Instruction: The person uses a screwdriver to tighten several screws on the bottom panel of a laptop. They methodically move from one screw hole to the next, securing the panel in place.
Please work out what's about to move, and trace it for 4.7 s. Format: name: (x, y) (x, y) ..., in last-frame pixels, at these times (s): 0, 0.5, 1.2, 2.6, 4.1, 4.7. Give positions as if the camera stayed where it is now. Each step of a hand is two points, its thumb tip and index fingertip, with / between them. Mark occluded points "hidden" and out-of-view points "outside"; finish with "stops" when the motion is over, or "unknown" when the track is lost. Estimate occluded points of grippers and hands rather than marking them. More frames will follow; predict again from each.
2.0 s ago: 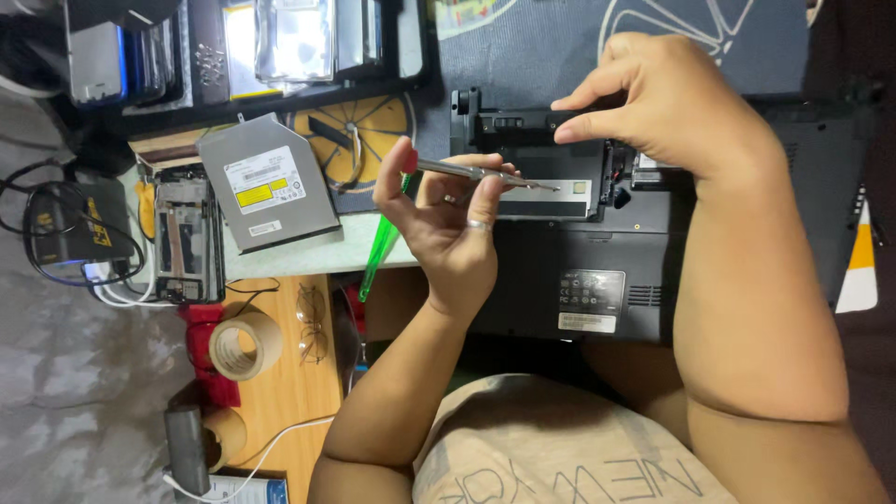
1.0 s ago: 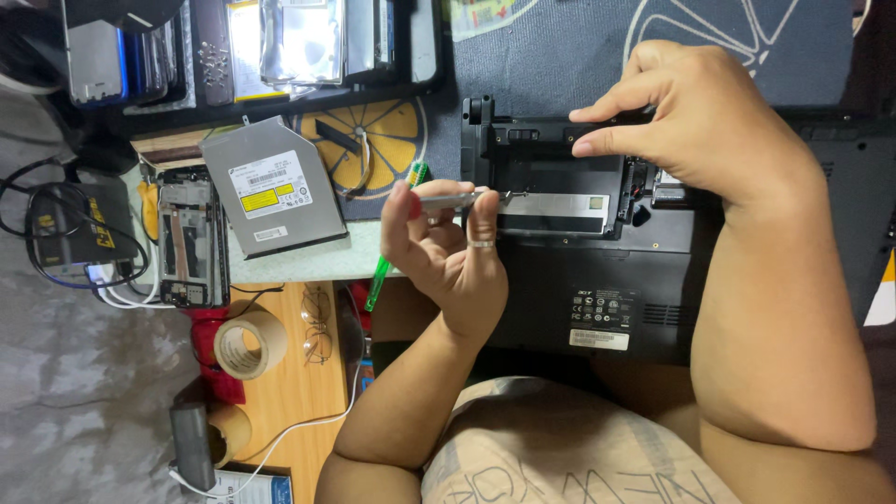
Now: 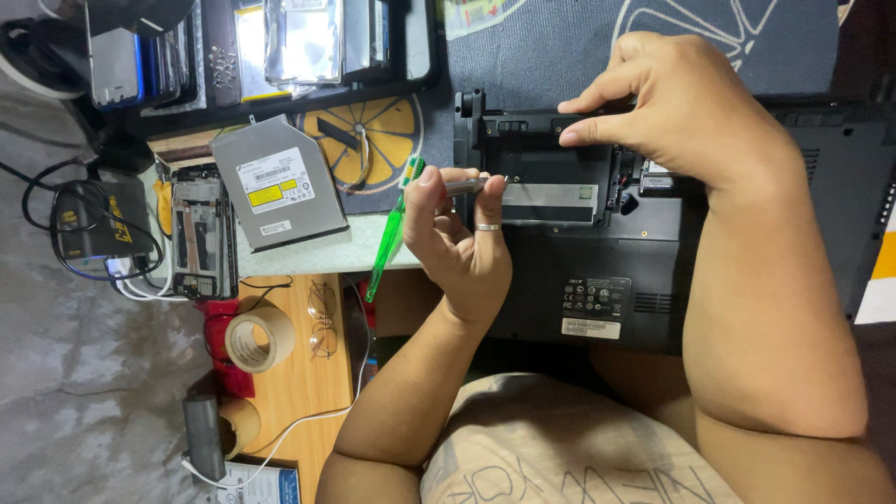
silver precision screwdriver with red cap: (463, 186) (482, 187) (497, 172) (499, 156) (495, 158) (447, 185)
left hand: (498, 182)/(431, 178) (506, 185)/(459, 178) (517, 178)/(480, 159) (502, 162)/(485, 131) (520, 159)/(481, 132) (464, 189)/(403, 177)
right hand: (571, 144)/(572, 103) (567, 142)/(570, 104) (522, 188)/(520, 170) (520, 187)/(525, 170) (520, 177)/(520, 158) (515, 178)/(511, 167)

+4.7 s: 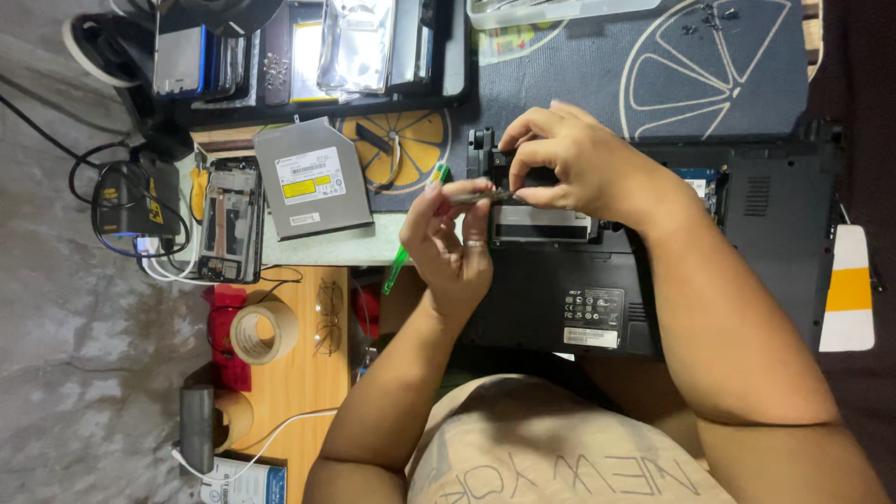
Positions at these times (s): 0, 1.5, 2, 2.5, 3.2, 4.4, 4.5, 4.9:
left hand: (482, 203)/(432, 185) (470, 186)/(448, 164) (481, 200)/(469, 182) (490, 197)/(481, 186) (492, 201)/(486, 190) (474, 207)/(478, 179) (473, 200)/(471, 171) (482, 203)/(477, 174)
right hand: (526, 201)/(523, 190) (495, 204)/(500, 189) (512, 191)/(495, 192) (514, 192)/(496, 193) (502, 201)/(500, 193) (503, 197)/(489, 178) stops

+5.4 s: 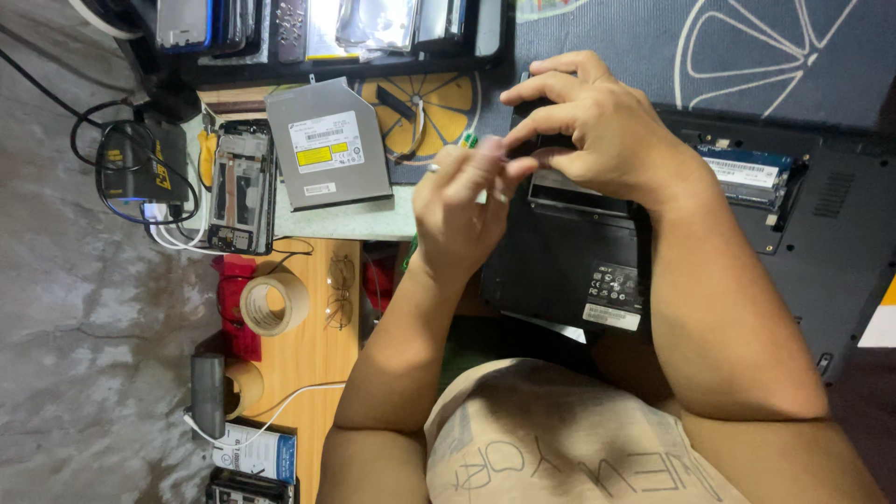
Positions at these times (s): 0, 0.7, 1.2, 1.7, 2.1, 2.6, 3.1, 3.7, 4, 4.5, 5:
silver precision screwdriver with red cap: (497, 160) (469, 157) (462, 151) (554, 114) (580, 120) (584, 122) (596, 110) (595, 112) (618, 108) (722, 90) (739, 101)
left hand: (520, 158)/(495, 133) (502, 153)/(441, 126) (493, 150)/(418, 133) (564, 107)/(500, 67) (590, 110)/(527, 65) (598, 111)/(534, 65) (614, 103)/(550, 52) (611, 105)/(552, 53) (637, 102)/(583, 41) (739, 102)/(701, 35) (749, 116)/(729, 48)
right hand: (528, 164)/(515, 145) (528, 166)/(514, 142) (522, 165)/(522, 149) outside outside outside outside (749, 152)/(748, 138) (750, 151)/(749, 139) (746, 146)/(765, 136) (748, 143)/(770, 133)

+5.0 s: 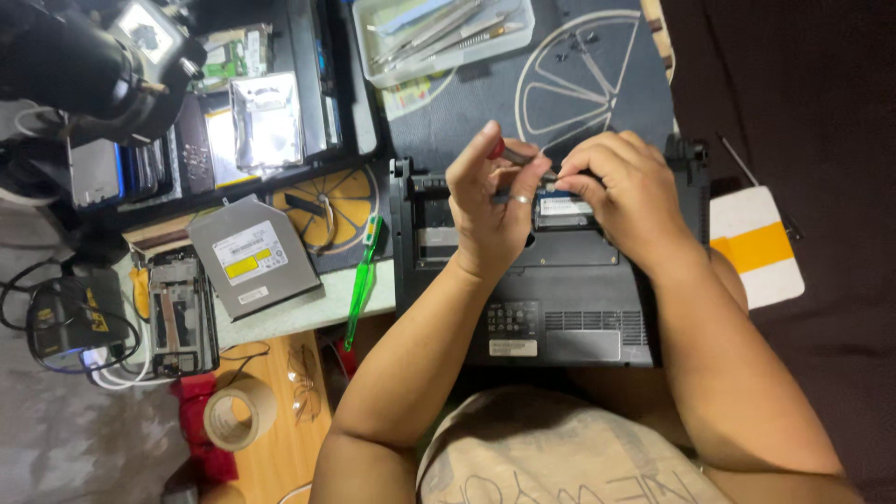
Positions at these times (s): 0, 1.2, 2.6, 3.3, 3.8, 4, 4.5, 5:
silver precision screwdriver with red cap: (521, 160) (551, 179) (566, 171) (560, 160) (569, 161) (568, 170) (578, 162) (577, 163)
left hand: (540, 166)/(488, 128) (571, 183)/(560, 138) (590, 181)/(586, 132) (585, 163)/(578, 118) (575, 162)/(583, 127) (593, 187)/(590, 135) (583, 162)/(593, 130) (580, 163)/(596, 127)

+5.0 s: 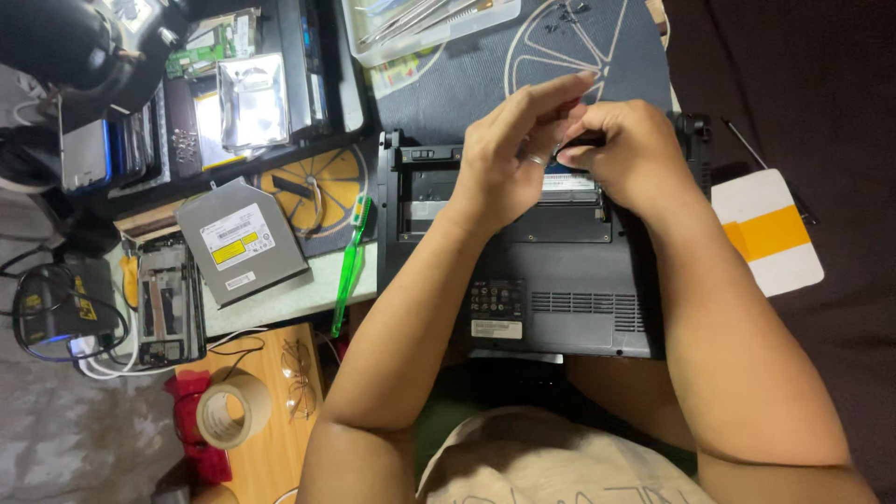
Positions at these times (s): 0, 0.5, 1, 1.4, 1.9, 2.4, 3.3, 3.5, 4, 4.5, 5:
silver precision screwdriver with red cap: (571, 112) (567, 116) (553, 100) (554, 115) (576, 124) (576, 121) (566, 117) (560, 112) (567, 122) (562, 108) (552, 114)
left hand: (575, 115)/(589, 67) (583, 125)/(584, 76) (568, 99)/(558, 49) (581, 118)/(570, 65) (584, 135)/(592, 77) (588, 120)/(601, 74) (587, 120)/(587, 72) (570, 115)/(578, 70) (586, 130)/(586, 76) (578, 120)/(578, 69) (575, 121)/(572, 67)

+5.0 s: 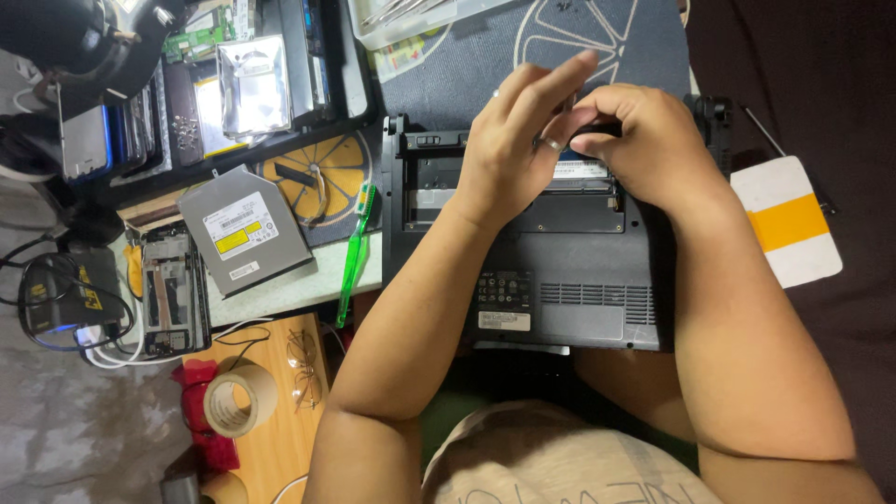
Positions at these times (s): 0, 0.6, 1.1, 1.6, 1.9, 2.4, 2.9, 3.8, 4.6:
silver precision screwdriver with red cap: (567, 105) (576, 109) (574, 118) (571, 112) (569, 103) (577, 102) (586, 107) (547, 86) (440, 53)
left hand: (590, 112)/(589, 56) (597, 117)/(602, 53) (599, 103)/(605, 48) (578, 109)/(596, 53) (585, 101)/(595, 39) (595, 106)/(604, 46) (596, 112)/(607, 53) (560, 87)/(528, 22) (436, 46)/(387, 27)
right hand: (573, 144)/(573, 129) (581, 143)/(577, 130) (576, 145)/(572, 130) (577, 142)/(577, 126) (582, 145)/(578, 129) (571, 147)/(568, 127) (575, 147)/(584, 123) (573, 145)/(577, 124) outside

